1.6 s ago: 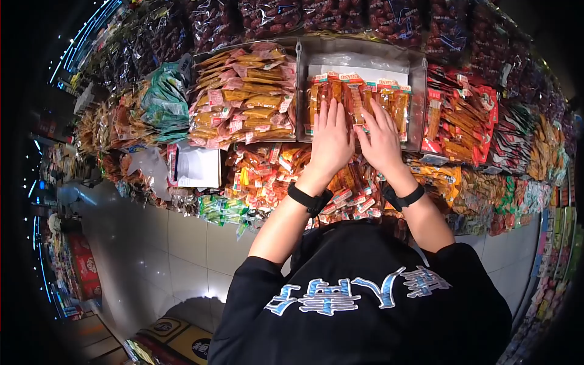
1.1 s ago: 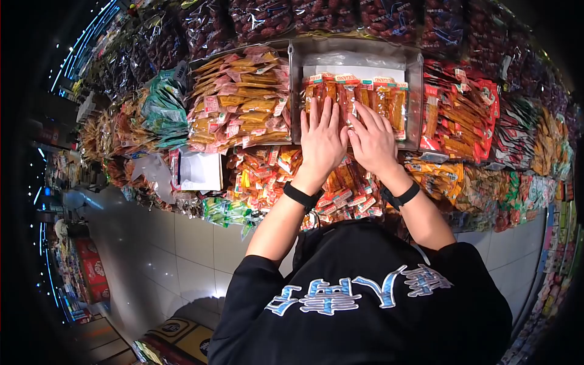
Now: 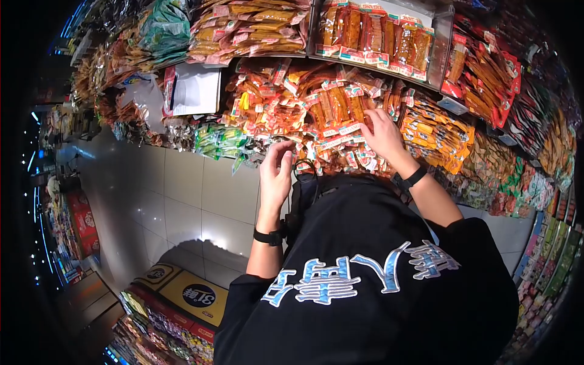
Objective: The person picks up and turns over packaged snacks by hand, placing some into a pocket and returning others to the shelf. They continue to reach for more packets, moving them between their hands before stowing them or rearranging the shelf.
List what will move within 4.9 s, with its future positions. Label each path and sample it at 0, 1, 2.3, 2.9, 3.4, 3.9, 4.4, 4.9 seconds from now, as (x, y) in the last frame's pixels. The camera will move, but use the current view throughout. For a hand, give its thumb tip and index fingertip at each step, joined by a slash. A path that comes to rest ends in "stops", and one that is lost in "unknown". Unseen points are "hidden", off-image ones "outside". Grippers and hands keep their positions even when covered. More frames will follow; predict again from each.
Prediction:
bunch of orange snack stick packets: (351, 103) (340, 100) (339, 135) (321, 192) (291, 191) (259, 161) (247, 152) (245, 156)
orange snack stick packet: hidden hidden hidden hidden hidden (357, 113) (354, 105) (343, 112)
left hand: (288, 152)/(292, 144) (272, 151)/(276, 142) (339, 147)/(346, 133) (326, 199)/(328, 184) (296, 206)/(304, 195) (261, 173)/(274, 166) (249, 165)/(262, 157) (248, 169)/(259, 161)
right hand: (362, 124)/(368, 113) (337, 109)/(356, 94) (340, 163)/(358, 128) (367, 155)/(368, 147) (361, 131)/(371, 114) (356, 126)/(366, 113) (314, 121)/(344, 104) (329, 122)/(346, 105)

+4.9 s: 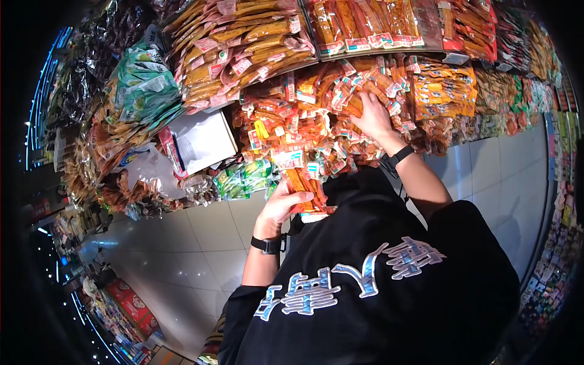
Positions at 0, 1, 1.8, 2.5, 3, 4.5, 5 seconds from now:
bunch of orange snack stick packets: (305, 184) (347, 140) (399, 165) (334, 159) (319, 146) (318, 149) (314, 131)
orange snack stick packet: (363, 102) (375, 137) (442, 116) (410, 11) (403, 12) hidden hidden
left hand: (312, 196)/(316, 183) (357, 143)/(352, 129) (404, 163)/(399, 147) (337, 158)/(333, 142) (323, 144)/(318, 126) (321, 144)/(317, 131) (322, 130)/(318, 113)
right hand: (354, 117)/(362, 94) (360, 150)/(367, 116) (433, 132)/(434, 122) (406, 8)/outside (350, 115)/(351, 92) (394, 32)/(407, 14) (326, 158)/(318, 117)

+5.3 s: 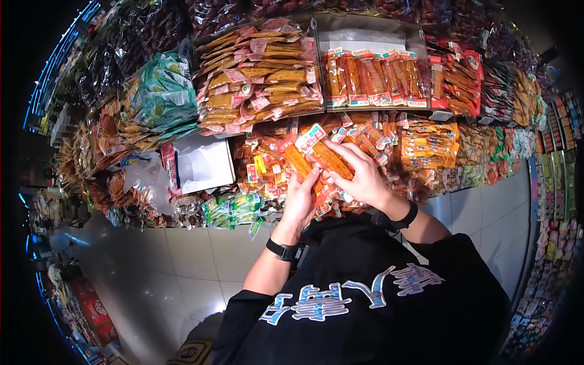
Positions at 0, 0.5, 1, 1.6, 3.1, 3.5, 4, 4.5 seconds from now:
bunch of orange snack stick packets: (300, 164) (297, 172) (302, 174) (313, 160) (383, 72) (377, 76) (385, 74) (385, 74)
orange snack stick packet: (329, 158) (365, 75) (367, 73) (369, 76) hidden hidden hidden hidden
left hand: (316, 169)/(315, 159) (310, 172)/(313, 161) (314, 177)/(319, 166) (310, 163)/(324, 150) (321, 195)/(327, 186) (304, 201)/(309, 195) (333, 222)/(336, 218) (314, 227)/(318, 223)
right hand: (333, 173)/(330, 140) (350, 90)/(359, 66) (351, 88)/(354, 71) (323, 175)/(317, 145) (385, 88)/(392, 76) (388, 88)/(390, 77) (401, 155)/(399, 149) (354, 166)/(364, 140)

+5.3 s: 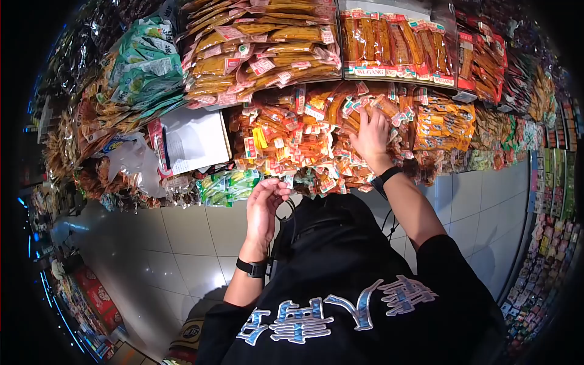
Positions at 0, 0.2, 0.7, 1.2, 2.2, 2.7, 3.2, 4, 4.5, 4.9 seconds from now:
bunch of orange snack stick packets: (358, 121) (357, 122) (368, 116) (380, 115) (425, 155) (385, 183) (326, 173) (322, 123) (320, 131) (331, 127)
orange snack stick packet: hidden hidden hidden hidden (443, 151) (424, 84) (363, 39) (357, 33) stops
orange snack stick packet: hidden hidden hidden hidden hidden hidden hidden (354, 112) (375, 38) (379, 35)
left hand: (269, 186)/(276, 181) (264, 184)/(270, 180) (255, 188)/(261, 185) (269, 181)/(276, 178) (417, 165)/(416, 149) (383, 183)/(380, 171) (334, 174)/(331, 156) (329, 123)/(327, 110) (327, 137)/(325, 127) (350, 142)/(340, 120)
right hand: (354, 133)/(362, 107) (355, 134)/(360, 106) (361, 130)/(359, 104) (385, 130)/(380, 108) (427, 160)/(423, 143) (422, 83)/(414, 76) (364, 42)/(378, 44) (352, 120)/(350, 123) (366, 47)/(384, 50) (341, 124)/(350, 116)

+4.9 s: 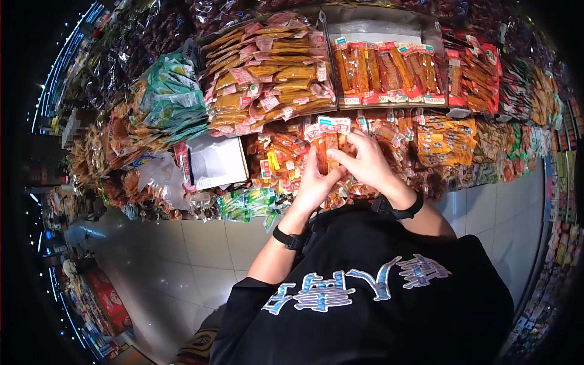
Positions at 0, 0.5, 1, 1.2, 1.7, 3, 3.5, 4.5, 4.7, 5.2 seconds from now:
bunch of orange snack stick packets: (323, 152) (329, 155) (330, 153) (334, 147) (404, 71) hidden hidden hidden hidden hidden
orange snack stick packet: (333, 148) (397, 63) (404, 69) (404, 69) hidden hidden hidden hidden hidden hidden
orange snack stick packet: hidden hidden hidden hidden hidden (349, 140) (372, 154) (431, 235) (437, 245) (405, 254)
left hand: (341, 164)/(334, 146) (338, 168)/(336, 150) (325, 150)/(335, 140) (325, 150)/(332, 134) (337, 167)/(343, 150) (317, 208)/(324, 199) (324, 203)/(332, 197) (428, 227)/(429, 213) (432, 235)/(436, 226) (396, 244)/(402, 236)
right hand: (333, 150)/(342, 143) (371, 77)/(385, 59) (351, 134)/(356, 116) (338, 166)/(336, 130) (393, 85)/(403, 68) (346, 148)/(356, 145) (370, 158)/(365, 150) (428, 245)/(419, 243) (436, 253)/(434, 250) (410, 268)/(409, 263)

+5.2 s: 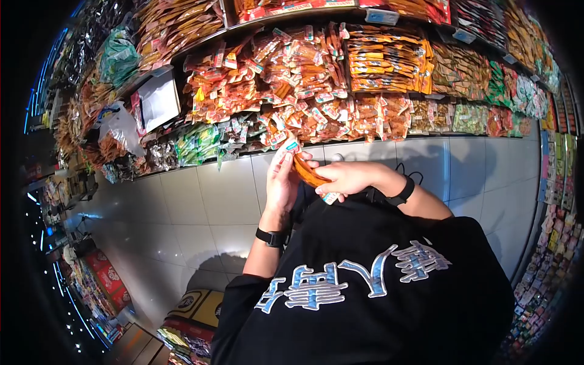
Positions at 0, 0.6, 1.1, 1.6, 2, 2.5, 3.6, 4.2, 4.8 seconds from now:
orange snack stick packet: (308, 171) (195, 172) (184, 168) (174, 145) (167, 131) (156, 154) (175, 134) (213, 109) (238, 113)
orange snack stick packet: hidden (271, 49) (272, 50) (250, 63) (169, 130) (160, 150) (180, 134) (224, 99) (246, 100)
red-orange snack stick packets: hidden hidden hidden hidden hidden (202, 60) (184, 103) (231, 62) outside
left hand: (287, 153)/(298, 145) (183, 159)/(190, 147) (181, 162)/(191, 157) (172, 144)/(179, 139) (167, 121)/(177, 115) (157, 144)/(158, 143) (177, 120)/(181, 108) (219, 96)/(218, 85) (236, 102)/(233, 95)
right hand: (317, 191)/(323, 187) (263, 58)/(277, 55) (265, 40)/(272, 44) (245, 59)/(249, 53) (163, 146)/(164, 125) (207, 65)/(214, 57) (181, 115)/(183, 103) (227, 76)/(233, 59) outside

